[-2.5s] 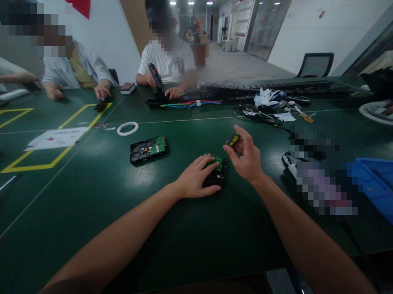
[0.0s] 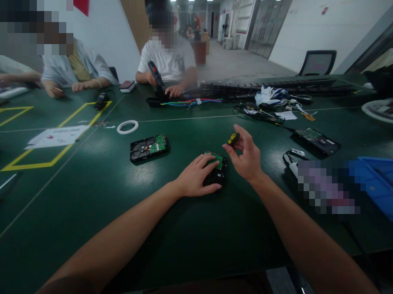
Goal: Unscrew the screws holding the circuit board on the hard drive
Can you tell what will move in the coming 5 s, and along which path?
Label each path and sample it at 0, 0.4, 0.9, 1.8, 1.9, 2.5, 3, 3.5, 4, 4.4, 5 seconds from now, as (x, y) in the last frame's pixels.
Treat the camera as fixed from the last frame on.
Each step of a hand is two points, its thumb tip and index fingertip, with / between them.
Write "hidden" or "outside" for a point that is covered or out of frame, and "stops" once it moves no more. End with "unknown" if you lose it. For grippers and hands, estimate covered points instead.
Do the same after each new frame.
left hand: (221, 189)/(223, 163) (221, 188)/(222, 163) (221, 189)/(222, 163) (221, 189)/(221, 164) (222, 189)/(221, 163) (224, 188)/(221, 165) (207, 189)/(217, 166) stops

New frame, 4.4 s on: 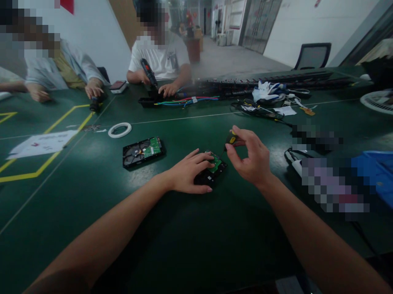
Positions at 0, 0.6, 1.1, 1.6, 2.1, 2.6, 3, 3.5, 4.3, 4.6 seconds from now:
right hand: (230, 146)/(231, 126) (230, 144)/(235, 128) (230, 147)/(230, 128) (230, 147)/(228, 130) (229, 147)/(230, 128) (230, 148)/(226, 129) (228, 149)/(226, 132) (229, 147)/(231, 127) (230, 146)/(230, 126) (227, 146)/(231, 129)

